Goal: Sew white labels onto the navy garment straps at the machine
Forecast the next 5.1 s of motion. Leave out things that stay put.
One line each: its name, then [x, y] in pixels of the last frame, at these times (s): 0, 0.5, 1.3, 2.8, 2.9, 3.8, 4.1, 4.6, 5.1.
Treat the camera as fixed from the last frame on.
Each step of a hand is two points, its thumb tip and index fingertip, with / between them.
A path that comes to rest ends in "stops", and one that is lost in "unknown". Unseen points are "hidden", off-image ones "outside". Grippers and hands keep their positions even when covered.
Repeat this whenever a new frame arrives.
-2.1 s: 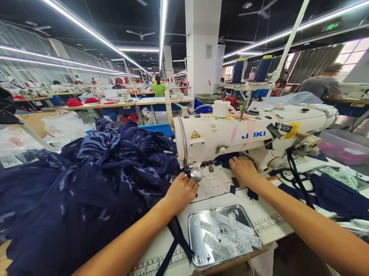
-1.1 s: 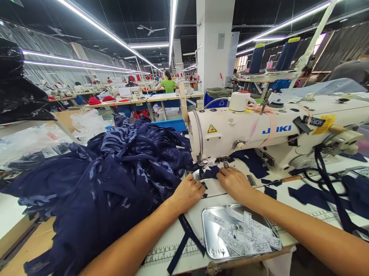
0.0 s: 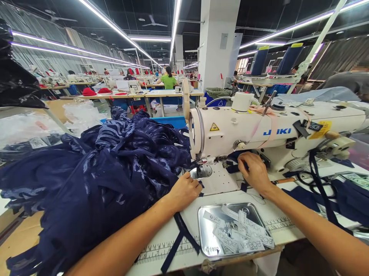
small navy fabric tab: [233, 169] [211, 178] [206, 183] [203, 183] [202, 182] [201, 172] stops
left hand: [196, 187]/[194, 191] [197, 188]/[194, 191] [197, 187]/[195, 191] [199, 186]/[197, 189] [199, 187]/[197, 189] [202, 187]/[203, 187] [202, 185]/[203, 185] [204, 181]/[204, 182] [202, 181]/[204, 179]
right hand: [240, 160]/[237, 164] [214, 184]/[212, 187] [208, 179]/[208, 185] [206, 183]/[203, 187] [207, 186]/[203, 188] [215, 177]/[201, 175] [215, 177]/[202, 174] [213, 174]/[201, 173] [211, 174]/[202, 172]

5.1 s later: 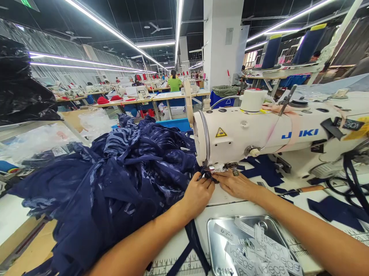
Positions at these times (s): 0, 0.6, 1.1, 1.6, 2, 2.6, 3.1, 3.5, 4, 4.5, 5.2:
navy garment strap: [190, 228] [188, 228] [182, 218] [187, 219] [189, 218] [190, 220] [189, 221] [188, 219] [191, 218] [191, 213] [191, 212]
small navy fabric tab: [210, 176] [208, 178] [207, 180] [207, 180] [208, 179] [208, 180] [208, 178] [208, 178] [218, 177] [216, 179] [214, 180]
left hand: [211, 188]/[213, 186] [200, 196]/[209, 186] [194, 181]/[195, 178] [200, 186]/[203, 183] [203, 188]/[207, 186] [202, 190]/[208, 187] [201, 192]/[207, 185] [199, 188]/[206, 181] [202, 183]/[199, 182] [201, 178]/[203, 171] [201, 179]/[204, 173]
right hand: [221, 180]/[211, 178] [217, 189]/[209, 185] [218, 191]/[210, 189] [219, 191]/[211, 188] [218, 191]/[211, 187] [220, 190]/[211, 188] [219, 189]/[211, 186] [217, 190]/[209, 180] [217, 179]/[215, 174] [229, 185]/[222, 186] [227, 187]/[223, 191]

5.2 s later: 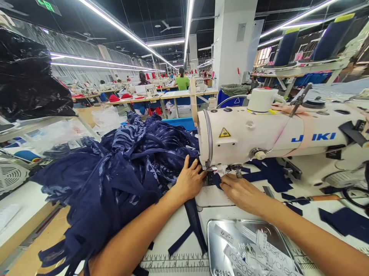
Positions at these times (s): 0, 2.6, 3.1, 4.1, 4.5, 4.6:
navy garment strap: [191, 210] [191, 207] [188, 199] hidden hidden hidden
white printed label: hidden hidden hidden [265, 237] [258, 202] [249, 193]
left hand: [203, 178]/[207, 172] [201, 176]/[203, 174] [189, 186]/[193, 187] [207, 191]/[212, 192] [211, 189]/[210, 194] [209, 188]/[209, 193]
right hand: [229, 189]/[225, 192] [215, 169]/[213, 167] [227, 182]/[220, 178] [269, 241]/[270, 240] [256, 205]/[260, 213] [250, 193]/[252, 199]

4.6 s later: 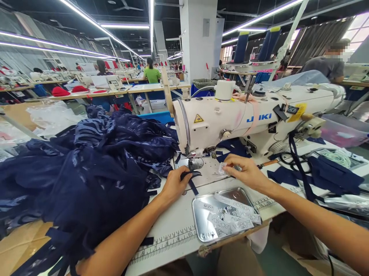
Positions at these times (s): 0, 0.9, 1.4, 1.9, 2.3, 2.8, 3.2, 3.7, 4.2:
white printed label: [222, 169] [206, 173] [190, 175] [186, 170] [195, 175] [213, 171] [212, 174] [186, 178] [188, 172]
navy garment strap: [190, 177] [188, 198] [181, 200] [182, 199] [182, 199] [182, 192] [186, 177] [183, 174] [182, 181]
left hand: [190, 174]/[191, 178] [194, 181]/[196, 174] [189, 174]/[192, 176] [186, 170]/[189, 170] [190, 181]/[195, 183] [188, 195]/[194, 187] [187, 174]/[189, 177] [192, 170]/[187, 177] [193, 172]/[190, 177]
right hand: [223, 169]/[224, 173] [206, 172]/[210, 175] [193, 176]/[196, 177] [203, 237]/[208, 249] [194, 175]/[199, 184] [220, 169]/[221, 173] [220, 171]/[220, 175] [193, 172]/[195, 175] [194, 170]/[195, 174]

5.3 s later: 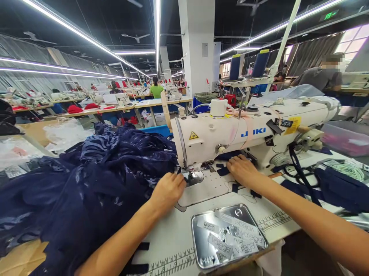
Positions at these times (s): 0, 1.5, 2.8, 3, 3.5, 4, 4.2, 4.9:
navy garment strap: [186, 180] [191, 190] [190, 190] [187, 193] [189, 182] [188, 182] [189, 182] [187, 179]
small navy fabric tab: [223, 171] [198, 189] [198, 189] [192, 192] [194, 181] [194, 181] stops
left hand: [183, 184]/[183, 190] [190, 195]/[189, 200] [188, 195]/[187, 197] [187, 202]/[187, 201] [194, 196]/[196, 195] [196, 193]/[196, 193] [196, 191]/[196, 192] [193, 189]/[195, 188]
right hand: [230, 170]/[227, 172] [200, 185]/[201, 191] [202, 193]/[195, 195] [203, 194]/[194, 195] [207, 183]/[194, 183] [205, 182]/[194, 182] [205, 181]/[195, 180] [202, 181]/[194, 179]

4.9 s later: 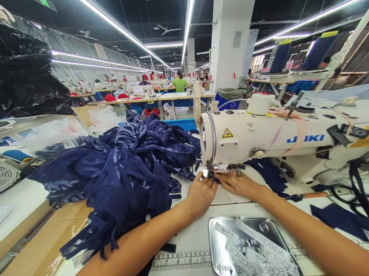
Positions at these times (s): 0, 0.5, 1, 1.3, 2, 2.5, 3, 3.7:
navy garment strap: [208, 176] [199, 169] [198, 169] [200, 175] [198, 175] [201, 168] stops
left hand: [212, 187]/[213, 187] [201, 192]/[211, 185] [200, 186]/[206, 181] [196, 178]/[203, 175] [197, 187]/[199, 186] [204, 188]/[213, 184] [202, 186]/[211, 181] [202, 179]/[204, 172]
right hand: [222, 181]/[214, 177] [219, 187]/[211, 182] [221, 187]/[214, 186] [223, 187]/[214, 187] [223, 188]/[214, 186] [223, 187]/[213, 184] [220, 187]/[212, 180] [222, 185]/[222, 181]

